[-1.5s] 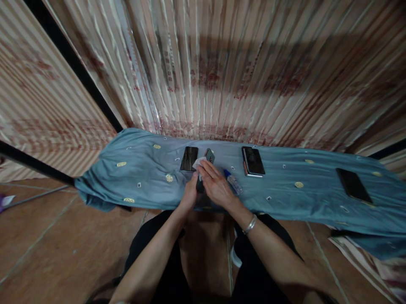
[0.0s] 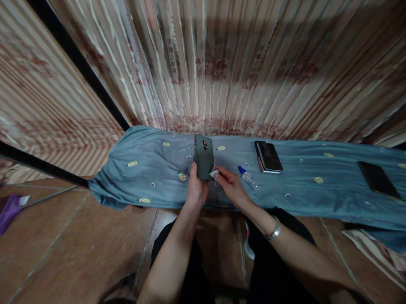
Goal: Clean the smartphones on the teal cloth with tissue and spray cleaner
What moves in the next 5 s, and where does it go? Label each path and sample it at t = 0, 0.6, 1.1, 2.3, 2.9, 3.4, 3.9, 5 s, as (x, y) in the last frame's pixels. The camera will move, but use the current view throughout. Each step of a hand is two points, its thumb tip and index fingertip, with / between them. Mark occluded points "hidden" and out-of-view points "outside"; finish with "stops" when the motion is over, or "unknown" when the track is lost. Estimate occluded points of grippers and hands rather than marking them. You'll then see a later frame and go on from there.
black smartphone: (204, 157) (200, 157) (202, 154) (220, 163) (222, 167) (225, 171) (223, 167) (211, 162)
dark green phone case: (204, 159) (200, 158) (202, 154) (220, 163) (222, 168) (225, 172) (223, 169) (212, 164)
white tissue: (214, 174) (207, 175) (205, 176) (217, 165) (222, 159) (230, 156) (230, 160) (220, 177)
left hand: (195, 163)/(206, 160) (193, 163)/(205, 162) (200, 164)/(202, 165) (208, 168)/(217, 165) unknown
right hand: (213, 174)/(207, 168) (211, 181)/(201, 172) (209, 182)/(199, 172) (222, 179)/(210, 166) (227, 171)/(215, 157) (232, 165)/(226, 150) (232, 164)/(226, 154) (222, 180)/(216, 173)

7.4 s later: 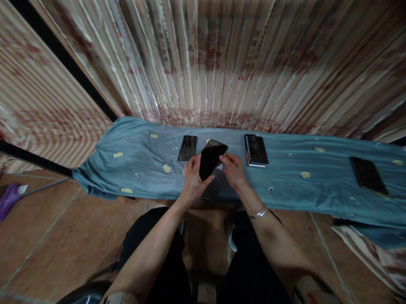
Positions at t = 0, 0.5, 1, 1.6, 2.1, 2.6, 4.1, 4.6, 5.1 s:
black smartphone: (211, 160) (211, 163) (211, 169) (213, 179) (212, 170) (203, 163) (213, 172) stops
white tissue: (222, 166) (227, 166) (228, 162) (218, 152) (201, 163) (190, 172) (237, 158) (235, 162) (232, 167)
left hand: (214, 176)/(202, 154) (193, 158)/(205, 164) (197, 162)/(209, 164) (202, 165)/(213, 164) (195, 162)/(209, 162) (182, 157)/(191, 167) (201, 165)/(213, 168) (200, 166)/(205, 171) (201, 168)/(205, 173)
right hand: (218, 154)/(223, 162) (221, 155)/(225, 160) (224, 152)/(221, 153) (221, 160)/(211, 152) (207, 174)/(195, 170) (198, 185)/(186, 185) (239, 156)/(234, 157) unknown

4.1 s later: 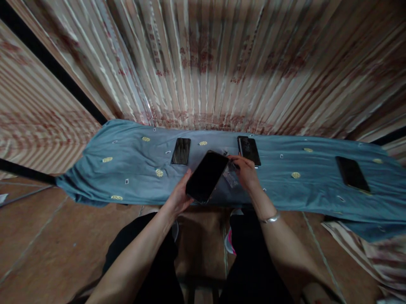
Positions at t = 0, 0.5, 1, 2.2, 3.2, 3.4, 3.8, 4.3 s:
black smartphone: (207, 176) (204, 176) (206, 177) (212, 193) (204, 179) (204, 181) (209, 176) (208, 172)
white tissue: (229, 162) (227, 167) (224, 172) (213, 151) (213, 151) (213, 151) (213, 151) hidden
left hand: (195, 168)/(206, 172) (194, 170)/(199, 175) (194, 172)/(199, 177) (204, 185)/(206, 190) (192, 175)/(200, 177) (190, 174)/(206, 176) (195, 174)/(213, 176) (194, 173)/(210, 176)

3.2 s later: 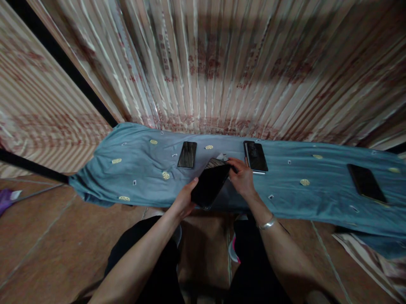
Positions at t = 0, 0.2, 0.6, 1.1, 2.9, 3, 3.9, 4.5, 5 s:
black smartphone: (210, 183) (210, 185) (215, 180) (215, 176) (221, 177) (218, 179) (218, 182) (214, 185) (208, 171)
white tissue: (222, 158) (222, 158) (222, 158) hidden (245, 178) (243, 177) (226, 168) (216, 164) (203, 177)
left hand: (198, 178)/(206, 181) (197, 177)/(212, 180) (201, 177)/(219, 180) (199, 177)/(215, 180) (202, 170)/(213, 174) (204, 172)/(219, 178) (209, 178)/(225, 178) (210, 174)/(220, 178) (196, 171)/(206, 168)
right hand: (228, 167)/(221, 163) (226, 165)/(222, 163) (229, 162)/(224, 159) (231, 160)/(227, 160) (237, 162)/(240, 165) unknown

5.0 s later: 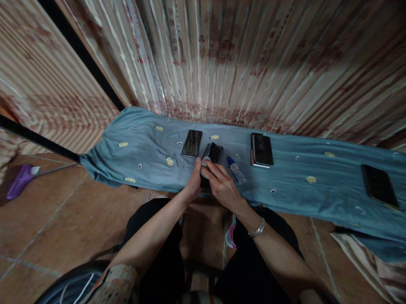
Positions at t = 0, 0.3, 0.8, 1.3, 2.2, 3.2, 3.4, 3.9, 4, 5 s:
black smartphone: (211, 160) (212, 159) (218, 174) (217, 169) (206, 161) (199, 157) (198, 157) (199, 155) (200, 155) (211, 170)
white tissue: (205, 163) (204, 167) (224, 153) (231, 159) (218, 168) (210, 176) (209, 175) (196, 169) (196, 170) (214, 151)
left hand: (199, 159)/(210, 157) (200, 160)/(209, 159) (215, 167)/(222, 173) (210, 162)/(222, 166) (198, 156)/(207, 152) (193, 150)/(202, 149) (193, 149)/(200, 150) (195, 152)/(205, 153) (195, 153)/(206, 153) (208, 161)/(216, 158)
right hand: (210, 177)/(196, 168) (208, 177)/(197, 171) (229, 157)/(221, 149) (232, 157)/(226, 152) (217, 168)/(213, 163) (212, 178)/(206, 174) (209, 178)/(204, 175) (202, 177)/(190, 169) (201, 177)/(190, 168) (218, 158)/(210, 146)

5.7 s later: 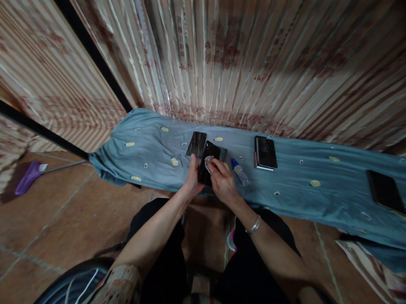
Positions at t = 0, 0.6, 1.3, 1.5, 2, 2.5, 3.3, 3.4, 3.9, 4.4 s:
black smartphone: (209, 162) (207, 160) (216, 166) (216, 166) (214, 165) (202, 157) (204, 152) (203, 151) (208, 152) (208, 153)
white tissue: (209, 163) (202, 175) (222, 153) (224, 153) (226, 154) (211, 165) (215, 164) (215, 164) (208, 170) (205, 172)
left hand: (194, 155)/(211, 154) (193, 154)/(212, 153) (221, 166)/(222, 160) (222, 167)/(222, 160) (212, 160)/(217, 159) (196, 150)/(204, 149) (194, 145)/(210, 142) (195, 144)/(210, 142) (199, 147)/(217, 148) (198, 148)/(216, 153)
right hand: (213, 172)/(202, 162) (209, 186)/(195, 174) (225, 163)/(218, 150) (227, 160)/(221, 145) (225, 156)/(222, 148) (210, 165)/(206, 155) (217, 170)/(210, 162) (217, 169)/(209, 161) (211, 175)/(201, 167) (209, 179)/(198, 166)

